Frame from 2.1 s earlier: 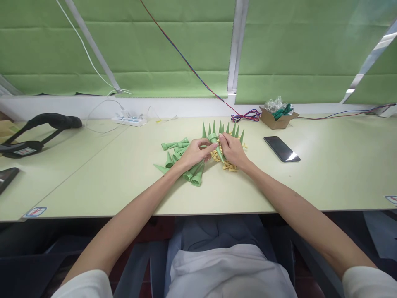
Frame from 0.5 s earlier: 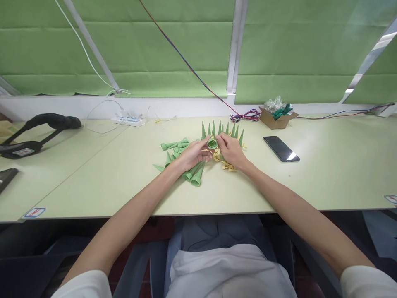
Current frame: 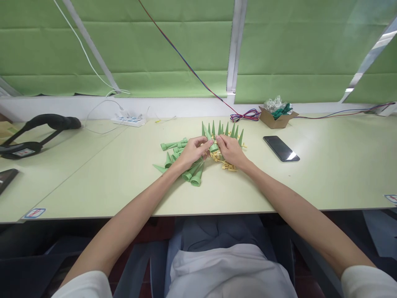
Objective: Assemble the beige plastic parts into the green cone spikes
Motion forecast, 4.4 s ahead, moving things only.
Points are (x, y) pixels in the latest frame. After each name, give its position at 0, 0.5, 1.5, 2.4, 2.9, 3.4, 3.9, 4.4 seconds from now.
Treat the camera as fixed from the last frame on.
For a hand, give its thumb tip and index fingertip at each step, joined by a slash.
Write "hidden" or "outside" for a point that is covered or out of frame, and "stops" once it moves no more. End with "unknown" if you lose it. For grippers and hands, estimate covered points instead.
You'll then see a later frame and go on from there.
green cone spike: (213, 145) (213, 138) (214, 143) (214, 140) (214, 140) (213, 135) (210, 143) (212, 143)
left hand: (218, 142)/(211, 148) (216, 145)/(214, 143) (216, 137)/(214, 151) (219, 147)/(211, 146) (218, 146)/(213, 144) (214, 138)/(209, 144) (212, 132)/(211, 145) (214, 140)/(211, 145)

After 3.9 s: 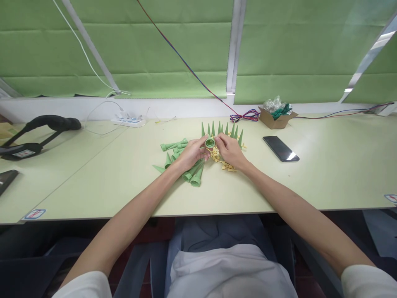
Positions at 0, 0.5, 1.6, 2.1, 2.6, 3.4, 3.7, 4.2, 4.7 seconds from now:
left hand: (212, 133)/(211, 145) (214, 140)/(210, 145) (212, 139)/(209, 143) (214, 134)/(212, 151) (217, 139)/(212, 152) (216, 146)/(212, 146) (214, 143)/(209, 146) stops

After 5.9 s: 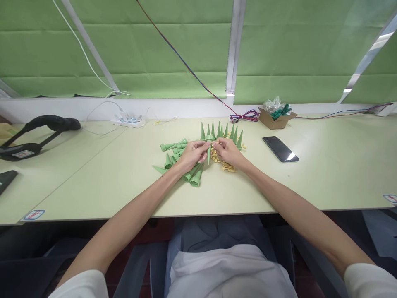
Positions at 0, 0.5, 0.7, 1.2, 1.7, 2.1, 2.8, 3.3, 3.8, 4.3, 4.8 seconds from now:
left hand: (216, 143)/(211, 150) (215, 142)/(211, 150) (215, 141)/(211, 151) (218, 143)/(214, 151) (217, 144)/(213, 152) (217, 143)/(212, 153) (214, 146)/(211, 148) (209, 154)/(204, 156) (210, 156)/(206, 157) (209, 154)/(206, 156) (207, 152)/(205, 152)
right hand: (210, 142)/(218, 150) (208, 140)/(218, 148) (209, 139)/(218, 148) (211, 136)/(218, 148) (209, 139)/(218, 150) (210, 137)/(218, 151) (216, 134)/(222, 151) (218, 139)/(222, 147) (218, 149)/(213, 150) (220, 152)/(212, 153) (219, 153)/(213, 154)

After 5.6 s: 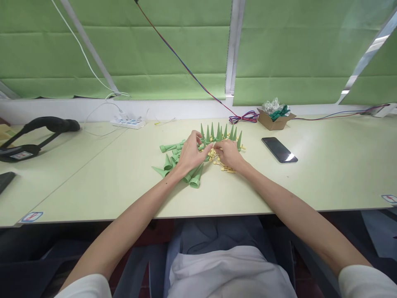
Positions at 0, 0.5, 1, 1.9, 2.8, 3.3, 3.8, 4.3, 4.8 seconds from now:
left hand: (211, 145)/(203, 139) (211, 146)/(211, 147) (211, 143)/(211, 147) (210, 150)/(208, 152) (210, 147)/(205, 152) (209, 141)/(205, 145) (217, 152)/(211, 148) stops
right hand: (220, 149)/(215, 152) (217, 141)/(213, 143) (214, 141)/(210, 145) (221, 147)/(217, 151) (215, 149)/(213, 153) (212, 144)/(213, 149) (212, 143)/(214, 150) (212, 143)/(213, 148) (211, 141)/(220, 152)

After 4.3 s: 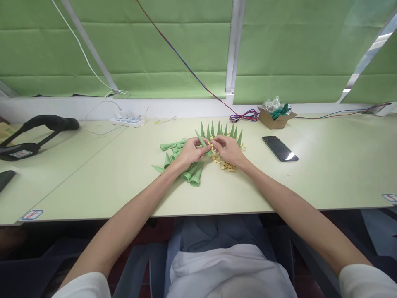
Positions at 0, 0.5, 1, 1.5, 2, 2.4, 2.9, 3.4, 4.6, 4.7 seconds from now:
right hand: (212, 142)/(213, 147) (211, 139)/(220, 150) (212, 140)/(214, 146) (213, 140)/(223, 149) (212, 138)/(223, 151) (213, 139)/(214, 145) (214, 141)/(221, 149) stops

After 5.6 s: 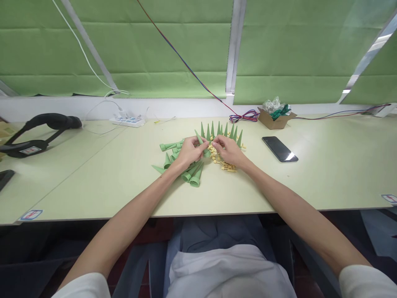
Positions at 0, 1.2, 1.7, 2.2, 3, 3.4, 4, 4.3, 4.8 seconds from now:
right hand: (212, 143)/(215, 148) (212, 142)/(219, 151) (214, 140)/(222, 150) (215, 137)/(223, 147) (214, 138)/(221, 148) (214, 137)/(222, 148) (214, 136)/(222, 148) (213, 136)/(223, 148) (214, 136)/(219, 149)

